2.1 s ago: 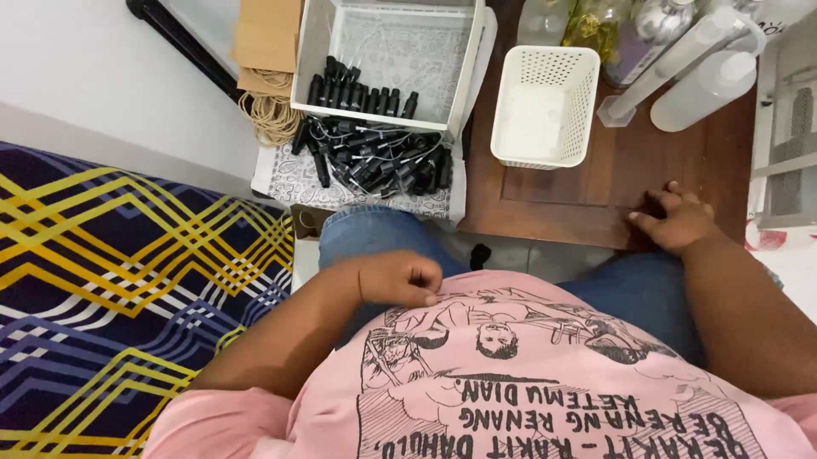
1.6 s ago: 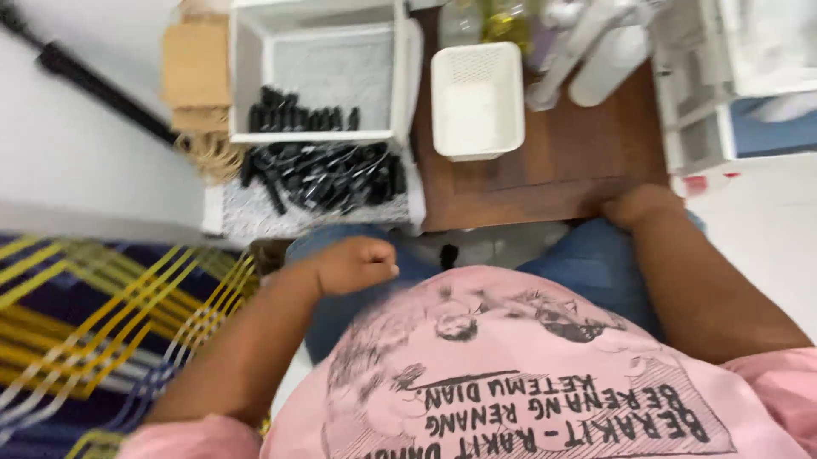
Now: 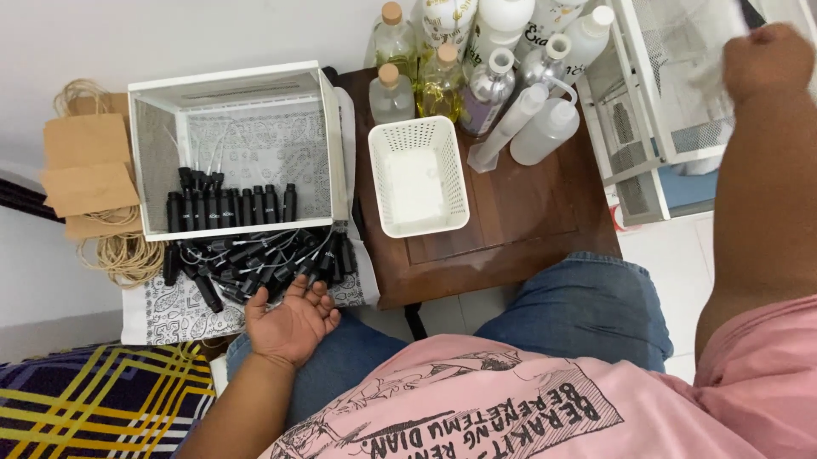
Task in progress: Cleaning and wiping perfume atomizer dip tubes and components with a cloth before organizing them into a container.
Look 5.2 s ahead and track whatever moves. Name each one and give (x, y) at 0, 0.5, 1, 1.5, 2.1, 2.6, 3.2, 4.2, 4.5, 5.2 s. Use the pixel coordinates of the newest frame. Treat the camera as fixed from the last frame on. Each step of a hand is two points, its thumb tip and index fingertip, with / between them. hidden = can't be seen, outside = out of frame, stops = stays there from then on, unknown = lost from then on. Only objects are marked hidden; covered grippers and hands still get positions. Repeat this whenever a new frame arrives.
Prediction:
white wiping tissue: hidden hidden (778, 42) (750, 41) (772, 39) (781, 32) (742, 57) (768, 50) (639, 111) (424, 296)
crumpled white tissue: hidden (695, 76) (695, 76) (695, 76) (726, 71) (737, 60) hidden hidden hidden hidden
left hand: (264, 290)/(299, 282) (258, 290)/(300, 278) (257, 289)/(298, 277) (253, 288)/(290, 281) (259, 289)/(294, 283) (260, 290)/(295, 283) (259, 295)/(294, 287) (260, 293)/(295, 286) (289, 293)/(329, 283) (396, 303)/(398, 298)
right hand: (743, 46)/(739, 42) (790, 39)/(800, 17) outside (741, 49)/(765, 37) (765, 31)/(764, 53) (816, 33)/(792, 68) (714, 90)/(717, 82) (785, 62)/(773, 50) (689, 123)/(634, 74) (424, 290)/(424, 269)

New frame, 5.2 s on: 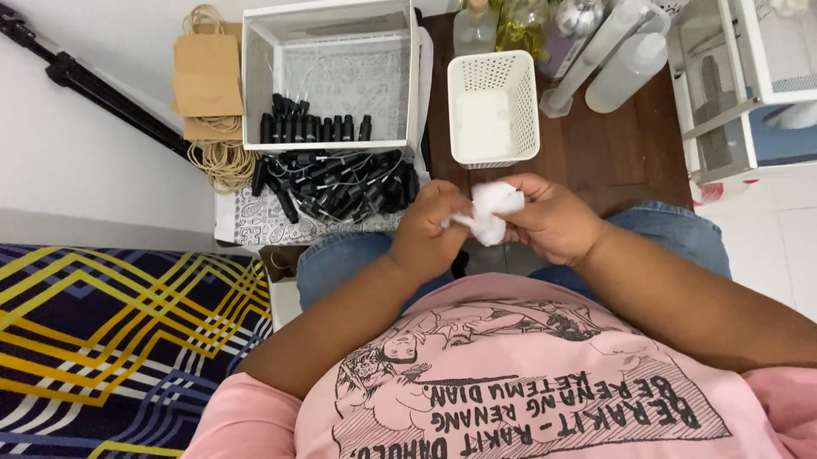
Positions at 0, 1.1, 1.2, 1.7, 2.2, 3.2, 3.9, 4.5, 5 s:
white wiping tissue: (492, 210) (465, 187) (456, 181) (446, 184) (472, 188) (483, 196) (498, 215) (494, 212) (405, 230)
crumpled white tissue: hidden (487, 221) (486, 211) (567, 147) (760, 22) hidden hidden hidden hidden
left hand: (465, 211)/(467, 207) (443, 196)/(448, 195) (439, 195)/(443, 193) (421, 182)/(438, 173) (432, 177)/(471, 176) (485, 222)/(470, 196) (489, 214)/(486, 205) (475, 208)/(470, 211) (397, 233)/(399, 221)
right hand: (491, 207)/(492, 189) (504, 188)/(490, 177) (510, 183)/(493, 172) (606, 129)/(585, 136) outside/(810, 58) (501, 220)/(505, 200) (503, 212)/(503, 204) (519, 229)/(508, 222) (642, 103)/(657, 81)

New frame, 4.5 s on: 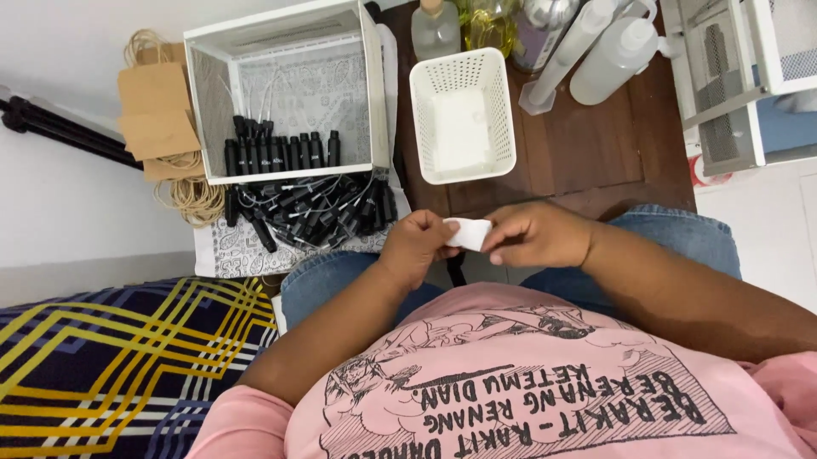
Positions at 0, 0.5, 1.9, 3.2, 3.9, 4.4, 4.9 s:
white wiping tissue: (468, 233) (382, 251) (407, 264) (590, 181) (575, 184) (562, 195) (567, 175)
left hand: (450, 228)/(445, 231) (373, 257)/(376, 242) (399, 265)/(393, 259) (340, 218)/(335, 207) (328, 219)/(323, 207) (325, 228)/(328, 216) (336, 235)/(346, 229)
right hand: (494, 254)/(482, 248) (631, 91)/(648, 61) (490, 215)/(485, 193) (607, 181)/(606, 166) (590, 176)/(586, 168) (569, 186)/(561, 181) (581, 174)/(581, 168)

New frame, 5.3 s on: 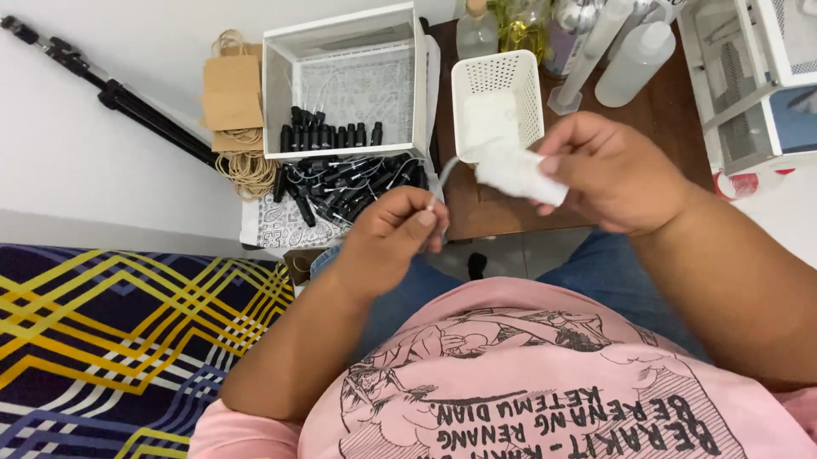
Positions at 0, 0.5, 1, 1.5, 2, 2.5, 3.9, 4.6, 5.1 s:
white wiping tissue: (521, 172) (469, 221) (481, 224) (524, 182) (488, 225) (529, 166) (513, 264) (546, 251) (603, 199)
black atomizer pump with dip tube: (428, 217) (461, 245) (469, 239) (484, 245) (472, 243) (462, 253) (468, 225) (400, 215) (419, 190)
left hand: (432, 216)/(442, 217) (461, 224)/(486, 225) (479, 230)/(482, 253) (489, 232)/(498, 250) (468, 225)/(484, 246) (458, 233)/(470, 238) (467, 221)/(480, 212) (393, 190)/(399, 191) (422, 207)/(418, 166)
right hand: (543, 165)/(544, 160) (476, 238)/(460, 202) (484, 230)/(476, 230) (531, 177)/(514, 180) (490, 229)/(489, 233) (521, 169)/(514, 160) (482, 238)/(487, 254) (524, 226)/(518, 231) (603, 169)/(585, 181)

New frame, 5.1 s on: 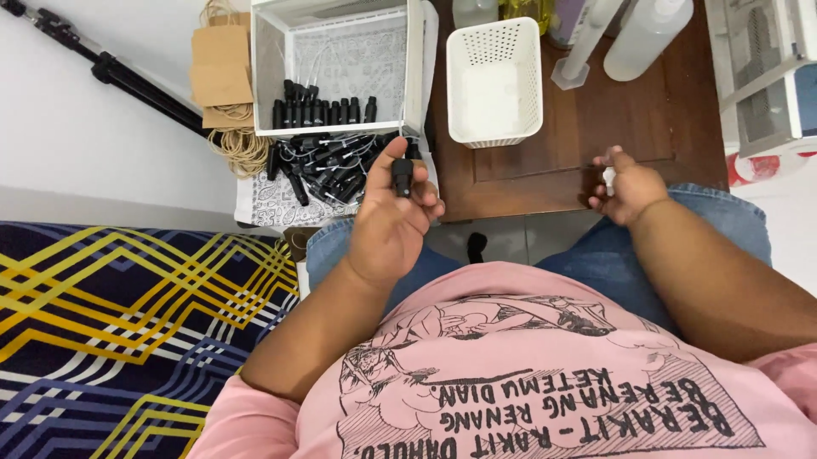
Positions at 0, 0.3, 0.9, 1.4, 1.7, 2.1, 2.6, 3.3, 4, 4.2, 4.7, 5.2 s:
white wiping tissue: (609, 181) (598, 184) (591, 188) (591, 187) (591, 187) (591, 188) (589, 187) (587, 189) hidden hidden hidden (598, 168)
black atomizer pump with dip tube: (402, 173) (409, 167) (305, 120) (325, 125) (327, 126) (330, 130) (341, 135) (363, 147) (377, 185) (378, 186) (354, 188) (351, 191)
left hand: (404, 191)/(401, 147) (421, 183)/(409, 149) (294, 121)/(300, 106) (308, 128)/(328, 115) (309, 128)/(332, 118) (310, 133)/(334, 122) (328, 136)/(343, 129) (363, 156)/(372, 143) (370, 173)/(387, 172) (373, 180)/(372, 155) (359, 192)/(349, 174) (348, 197)/(341, 175)
right hand: (610, 149)/(591, 161) (595, 155)/(583, 167) (583, 162)/(576, 174) (582, 160)/(575, 174) (582, 161)/(575, 173) (580, 161)/(574, 174) (580, 160)/(574, 174) (572, 165)/(573, 169) (573, 167)/(581, 166) (579, 164)/(587, 163) (582, 159)/(610, 143) (594, 150)/(600, 150)

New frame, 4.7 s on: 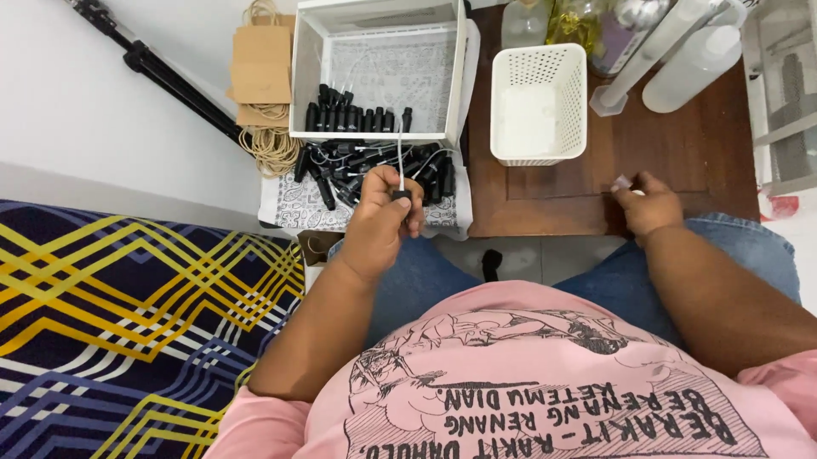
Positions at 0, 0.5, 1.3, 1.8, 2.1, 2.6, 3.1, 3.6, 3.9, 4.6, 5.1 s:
white wiping tissue: hidden (632, 197) (688, 143) (524, 217) (517, 222) (536, 211) (553, 198) (591, 154) (529, 211) (525, 242) (527, 245)
black atomizer pump with dip tube: (401, 200) (396, 202) (460, 233) (493, 244) (497, 252) (500, 256) (508, 266) (484, 251) (502, 244) (503, 225) (504, 226)
left hand: (405, 204)/(397, 185) (391, 208)/(388, 186) (464, 213)/(464, 215) (496, 223)/(500, 229) (501, 232)/(504, 236) (502, 249)/(510, 253) (507, 263)/(511, 269) (488, 236)/(501, 231) (504, 232)/(516, 223) (497, 220)/(500, 202) (493, 220)/(505, 201)
right hand: (615, 187)/(642, 173) (628, 180)/(636, 180) (695, 132)/(691, 122) (526, 235)/(513, 199) (510, 236)/(507, 220) (528, 214)/(527, 207) (545, 195)/(544, 196) (583, 160)/(569, 151) (519, 217)/(515, 216) (520, 251)/(526, 241) (524, 251)/(528, 247)

